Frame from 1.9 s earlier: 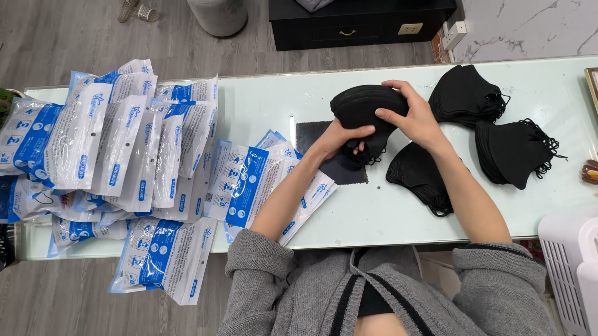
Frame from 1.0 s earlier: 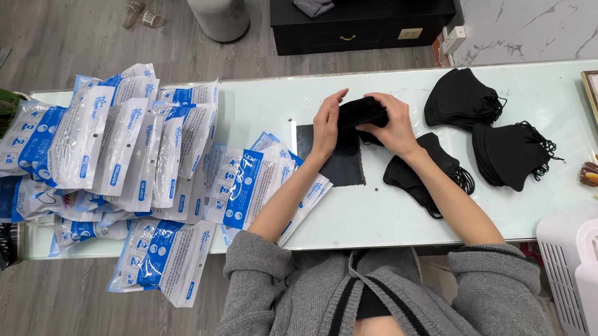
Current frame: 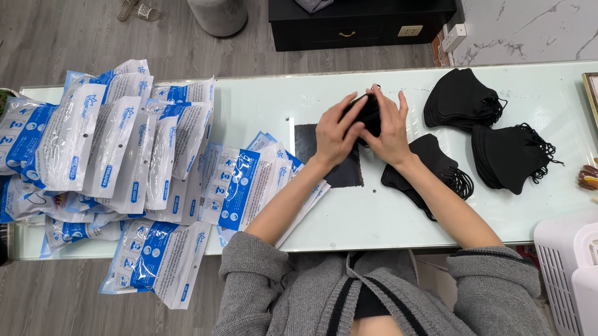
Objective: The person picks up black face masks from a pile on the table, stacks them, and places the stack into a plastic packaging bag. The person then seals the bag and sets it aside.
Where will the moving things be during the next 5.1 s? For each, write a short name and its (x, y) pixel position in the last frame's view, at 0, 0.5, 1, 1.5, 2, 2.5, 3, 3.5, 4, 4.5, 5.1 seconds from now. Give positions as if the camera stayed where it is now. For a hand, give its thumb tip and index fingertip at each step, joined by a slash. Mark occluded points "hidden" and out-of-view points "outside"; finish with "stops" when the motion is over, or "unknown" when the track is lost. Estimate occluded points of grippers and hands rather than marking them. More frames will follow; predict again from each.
stack of black face masks: (364, 114) (367, 122) (361, 118) (366, 114) (366, 110) (367, 111) (371, 111) (384, 101) (380, 104) (378, 106) (371, 111)
blue and white plastic packaging bag: (242, 189) (242, 189) (242, 189) (242, 189) (242, 189) (249, 194) (266, 161) (297, 127) (294, 126) (294, 129) (309, 136)
left hand: (362, 122)/(363, 96) (367, 127)/(360, 102) (370, 125)/(354, 93) (371, 118)/(365, 100) (285, 134)/(275, 128) (278, 200)/(273, 183) (283, 168)/(284, 157) (335, 125)/(329, 137) (328, 138)/(328, 131) (331, 129)/(334, 130) (339, 127)/(336, 126)
right hand: (349, 127)/(374, 86) (363, 125)/(372, 103) (361, 123)/(371, 116) (362, 123)/(371, 110) (369, 113)/(374, 102) (370, 113)/(374, 100) (374, 111)/(377, 102) (389, 99)/(394, 91) (382, 102)/(386, 97) (381, 105)/(384, 98) (376, 110)/(378, 107)

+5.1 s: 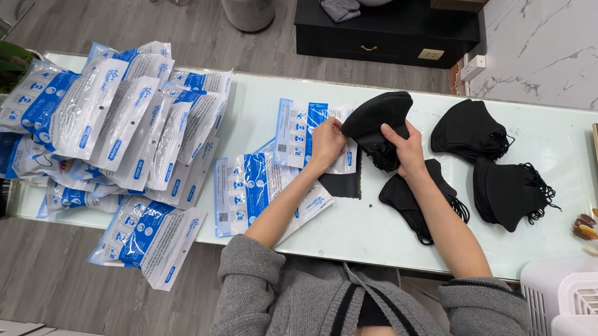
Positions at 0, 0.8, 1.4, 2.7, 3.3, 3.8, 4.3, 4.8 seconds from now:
stack of black face masks: (378, 120) (374, 127) (391, 117) (370, 137) (373, 150) hidden hidden hidden
blue and white plastic packaging bag: (314, 136) (313, 124) (320, 134) (325, 115) (344, 105) (358, 120) (366, 127) (364, 166)
left hand: (345, 132)/(342, 131) (348, 124)/(349, 131) (355, 131)/(353, 131) (359, 125)/(357, 126) (373, 135)/(375, 120) (383, 152)/(393, 140) (358, 128)/(357, 90) (369, 139)/(383, 126)
right hand: (384, 120)/(386, 118) (368, 130)/(374, 121) (396, 116)/(399, 114) (377, 130)/(368, 127) (371, 135)/(371, 134) (373, 135)/(372, 129) (377, 130)/(378, 127) (381, 149)/(371, 143)

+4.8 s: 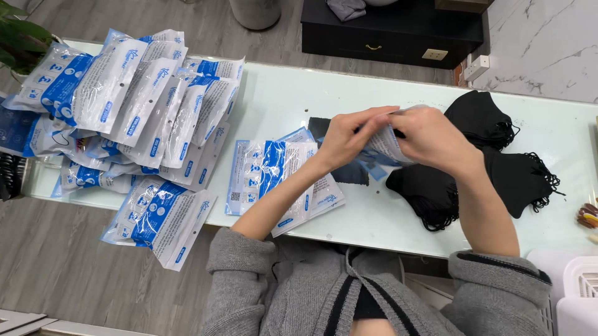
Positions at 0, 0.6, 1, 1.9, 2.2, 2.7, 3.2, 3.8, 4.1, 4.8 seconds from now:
blue and white plastic packaging bag: (383, 142) (374, 148) (376, 147) (365, 144) (368, 141) (366, 146) (370, 141) (379, 141) (378, 141) (386, 146)
left hand: (385, 122)/(398, 108) (348, 114)/(361, 121) (375, 133)/(375, 130) (349, 116)/(355, 125) (351, 115)/(358, 122) (355, 123)/(360, 128) (351, 113)/(357, 119) (355, 116)/(360, 115) (357, 116)/(361, 116) (383, 136)/(384, 130)
right hand: (395, 133)/(384, 128) (378, 148)/(378, 141) (386, 143)/(384, 142) (397, 132)/(394, 127) (397, 128)/(395, 120) (389, 137)/(386, 136) (408, 124)/(413, 122) (419, 121)/(423, 127) (408, 121)/(411, 125) (400, 125)/(403, 133)

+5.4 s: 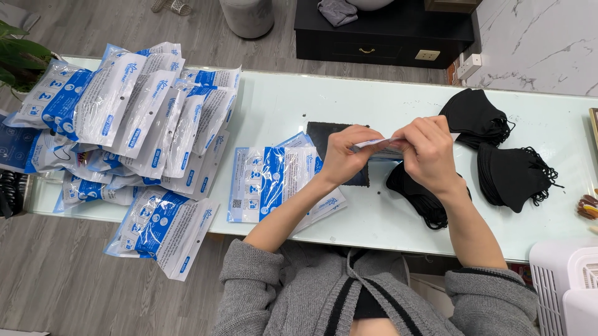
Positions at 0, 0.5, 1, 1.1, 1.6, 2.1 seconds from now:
blue and white plastic packaging bag: (389, 149) (394, 122) (359, 134) (340, 140) (135, 261) (143, 224)
left hand: (382, 143)/(387, 144) (384, 176)/(367, 131) (353, 161)/(366, 140) (332, 169)/(342, 143) (137, 274)/(133, 270) (174, 232)/(166, 223)
right hand: (390, 136)/(396, 141) (440, 108)/(444, 118) (381, 147)/(383, 147) (375, 154)/(373, 154) (381, 154)/(374, 159) (383, 160)/(373, 161)

